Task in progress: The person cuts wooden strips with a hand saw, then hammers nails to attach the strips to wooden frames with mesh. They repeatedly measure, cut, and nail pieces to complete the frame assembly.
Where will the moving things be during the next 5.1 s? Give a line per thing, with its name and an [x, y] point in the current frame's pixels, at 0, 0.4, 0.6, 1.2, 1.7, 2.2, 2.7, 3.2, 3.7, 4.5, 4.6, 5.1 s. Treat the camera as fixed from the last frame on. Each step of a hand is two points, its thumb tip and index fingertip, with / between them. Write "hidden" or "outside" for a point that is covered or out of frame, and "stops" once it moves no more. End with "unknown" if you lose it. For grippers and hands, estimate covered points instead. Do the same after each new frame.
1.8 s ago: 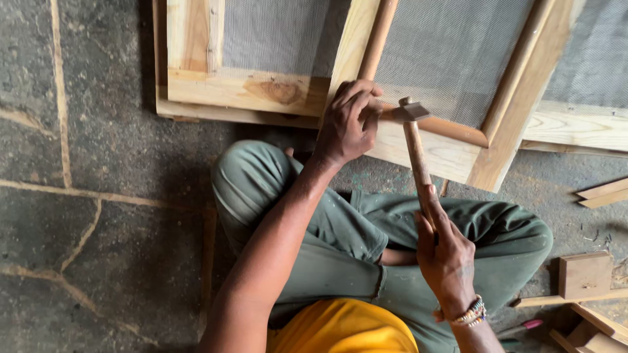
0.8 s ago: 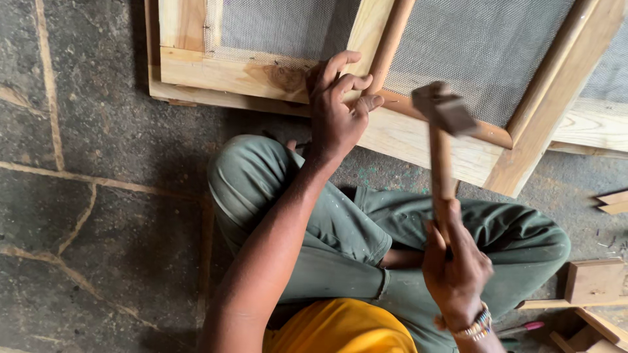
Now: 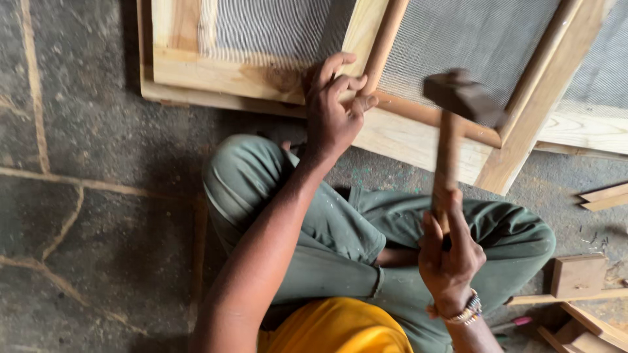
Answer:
wooden-handled hammer: [447, 152] [433, 156] [439, 151] [440, 155] [428, 208] [423, 219] [423, 219] [423, 219] [423, 219] [476, 198] [514, 192] [492, 175]
wooden mesh frame with rounded trim: [471, 61] [470, 63] [469, 63] [470, 67] [456, 58] [486, 22] [495, 23] [530, 40] [510, 38] [489, 42] stops
left hand: [376, 95]/[361, 90] [377, 98]/[361, 89] [374, 97]/[361, 89] [377, 99]/[364, 90] [367, 85]/[359, 85] [383, 95]/[370, 98] [392, 91]/[377, 90] [412, 99]/[407, 88] [437, 126]/[440, 121] [467, 103]/[462, 103] [468, 101]/[463, 101] [459, 100]/[457, 102]
right hand: [425, 211]/[446, 186] [428, 210]/[444, 187] [430, 207]/[445, 184] [433, 210]/[445, 179] [433, 259]/[438, 225] outside [602, 262]/[606, 258] [463, 146]/[478, 132] [445, 139]/[477, 121] [473, 264]/[481, 246] [497, 266]/[517, 244] [485, 244]/[515, 215]

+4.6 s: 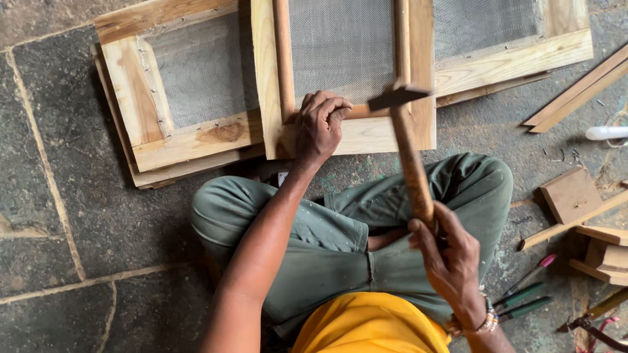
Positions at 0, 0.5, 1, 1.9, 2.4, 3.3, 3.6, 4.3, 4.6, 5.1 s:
wooden-handled hammer: [412, 162] [384, 155] [387, 148] [396, 145] [389, 155] [389, 164] [378, 221] [370, 213] stops
wooden mesh frame with rounded trim: [342, 59] [341, 60] [340, 60] [341, 68] [340, 66] [341, 42] [345, 15] outside outside [236, 6]
left hand: [348, 105]/[346, 106] [341, 106]/[341, 108] [333, 111]/[337, 108] [317, 108]/[322, 96] [315, 107]/[320, 94] [318, 106]/[320, 85] [323, 95]/[323, 81] [352, 168]/[339, 168] [317, 134]/[321, 124] [154, 140]/[163, 127]
right hand: [416, 226]/[426, 202] [398, 211]/[404, 180] [400, 206]/[403, 179] [404, 203]/[411, 176] [404, 204]/[407, 178] [412, 218]/[413, 185] [395, 259]/[395, 236] [460, 148]/[438, 146] [377, 157]/[361, 153] outside

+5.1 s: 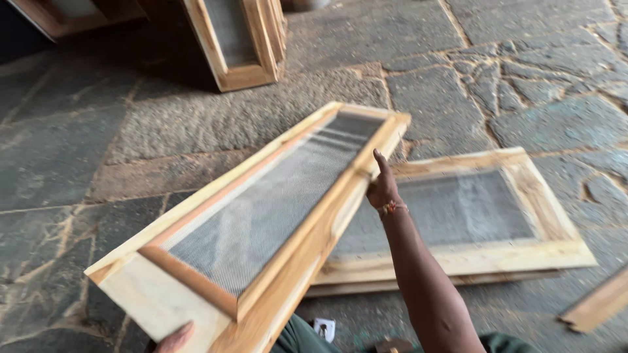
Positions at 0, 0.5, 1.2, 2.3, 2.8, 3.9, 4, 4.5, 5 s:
wooden mesh frame with rounded trim: [270, 201] [319, 193] [483, 240] [462, 245] [412, 230] [370, 217] stops
left hand: [197, 305]/[205, 292] [246, 283]/[256, 275] [310, 248]/[324, 241] [380, 242]/[380, 234] [341, 208]/[341, 210] [280, 244]/[265, 236] [275, 241]/[261, 233] unknown
right hand: [377, 154]/[366, 158] [416, 175]/[424, 170] [513, 272]/[529, 280] outside outside outside outside outside outside

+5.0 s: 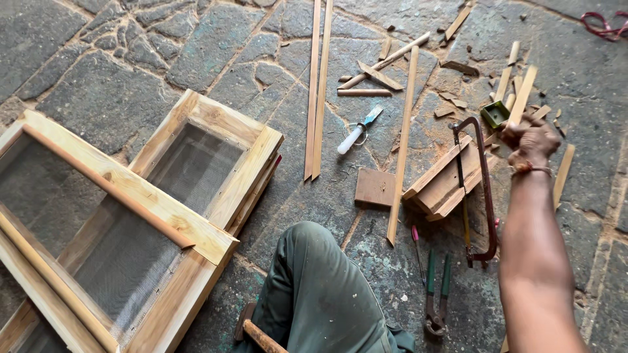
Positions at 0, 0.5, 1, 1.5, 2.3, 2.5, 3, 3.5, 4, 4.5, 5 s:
short mitred wooden strip: [522, 98] [388, 136] [232, 214] [291, 224] [255, 225] [257, 229] [241, 227] [291, 223] [350, 228] [338, 224] [330, 223]
short mitred wooden strip: hidden hidden outside outside outside outside outside [594, 220] [385, 223] [351, 222] [344, 227]
right hand: [518, 119]/[519, 112] [380, 252]/[375, 228] [330, 333]/[319, 297] [627, 250]/outside outside [605, 229]/outside [589, 244]/[600, 246] [565, 254]/[561, 250] [409, 314]/[399, 287] [382, 311]/[371, 282] [374, 319]/[363, 292]

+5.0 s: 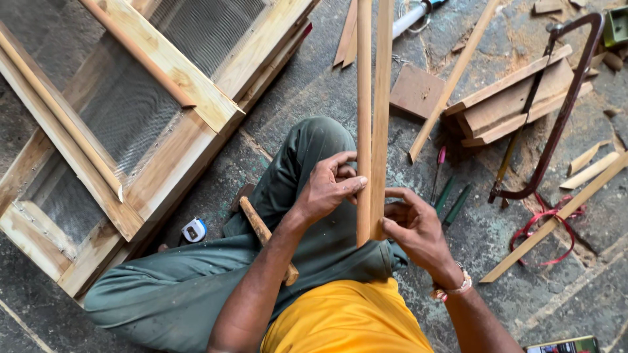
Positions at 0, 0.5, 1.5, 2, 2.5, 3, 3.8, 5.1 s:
short mitred wooden strip: [364, 113] [341, 128] [310, 1] [269, 18] [225, 73] [223, 88] [343, 129] outside
short mitred wooden strip: [382, 113] [443, 94] outside [180, 30] [234, 103] [215, 109] [342, 154] outside
left hand: [365, 179]/[368, 158] [343, 172]/[347, 150] outside outside outside [48, 20]/[102, 11] [328, 126]/[342, 133] [285, 168]/[290, 164]
right hand: [381, 220]/[378, 194] [390, 183]/[399, 163] [327, 157]/[346, 122] [310, 157]/[331, 113] [362, 180]/[361, 146] [358, 197]/[356, 164] [392, 183]/[391, 167] [615, 250]/outside

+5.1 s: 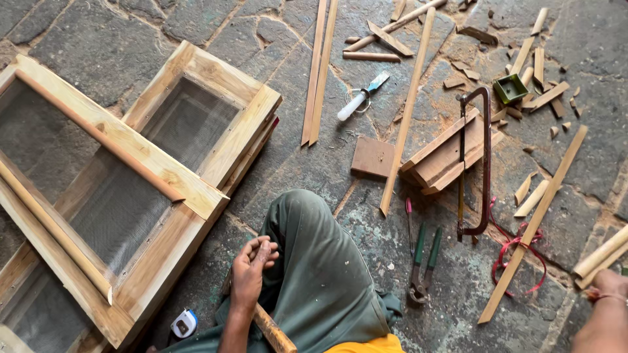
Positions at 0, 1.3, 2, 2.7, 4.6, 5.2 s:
short mitred wooden strip: [605, 263] outside outside outside outside [264, 152]
left hand: [265, 243]/[269, 238] [271, 241]/[273, 241] [277, 242]/[274, 241] [282, 243]/[279, 242] unknown
right hand: [581, 259]/[595, 262] [316, 252]/[325, 216] [587, 258]/[605, 259] [592, 265]/[604, 261] [558, 172]/[561, 181] [346, 194]/[355, 184]

